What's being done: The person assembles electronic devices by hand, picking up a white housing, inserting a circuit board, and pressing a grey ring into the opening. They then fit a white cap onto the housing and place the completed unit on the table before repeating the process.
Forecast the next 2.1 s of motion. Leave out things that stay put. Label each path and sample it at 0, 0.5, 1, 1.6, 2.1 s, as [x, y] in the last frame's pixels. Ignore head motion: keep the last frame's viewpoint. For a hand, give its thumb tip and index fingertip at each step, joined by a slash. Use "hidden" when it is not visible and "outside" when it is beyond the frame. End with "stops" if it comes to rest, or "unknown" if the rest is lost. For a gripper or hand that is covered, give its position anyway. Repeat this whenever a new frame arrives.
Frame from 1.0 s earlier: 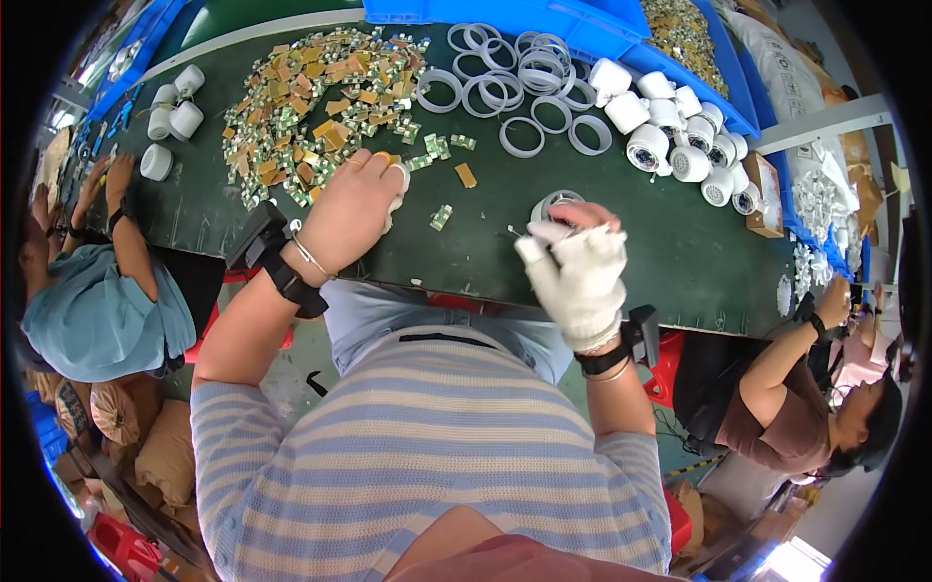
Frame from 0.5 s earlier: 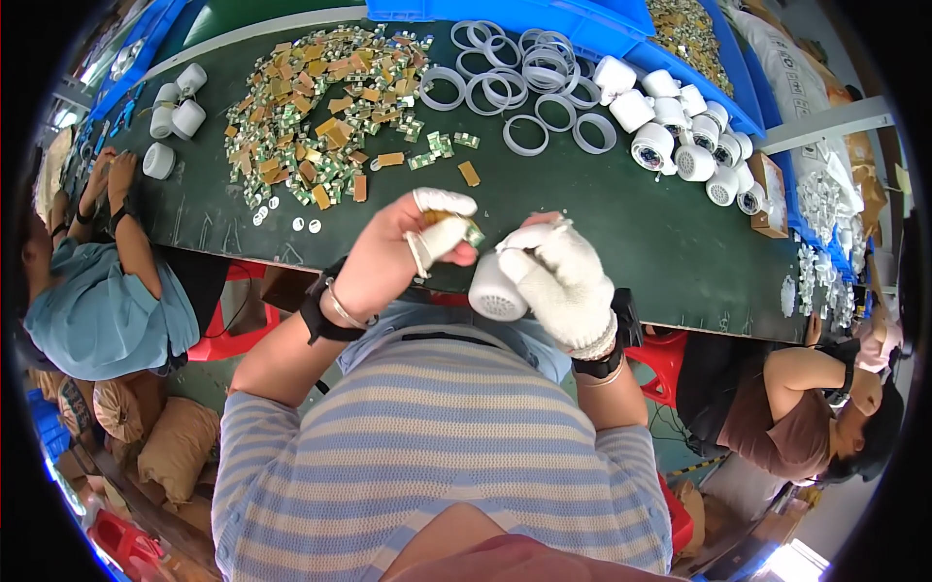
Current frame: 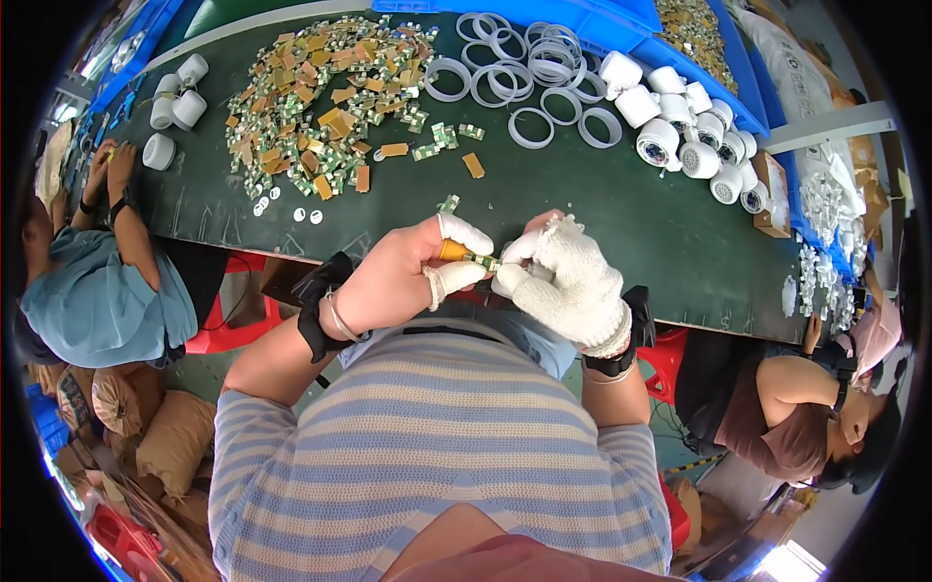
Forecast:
white housing with grey ring: [513, 268] [507, 267] [501, 267] [265, 210] [161, 145]
small green circuit board: [486, 263] [484, 276] [486, 286] hidden hidden
left hand: [476, 275]/[485, 249] [474, 282]/[478, 265] [473, 294]/[477, 277] [224, 180]/[221, 163] [430, 257]/[420, 159]
right hand: [509, 273]/[512, 265] [508, 276]/[511, 268] [495, 297]/[505, 281] [524, 263]/[520, 240] [652, 147]/[680, 128]

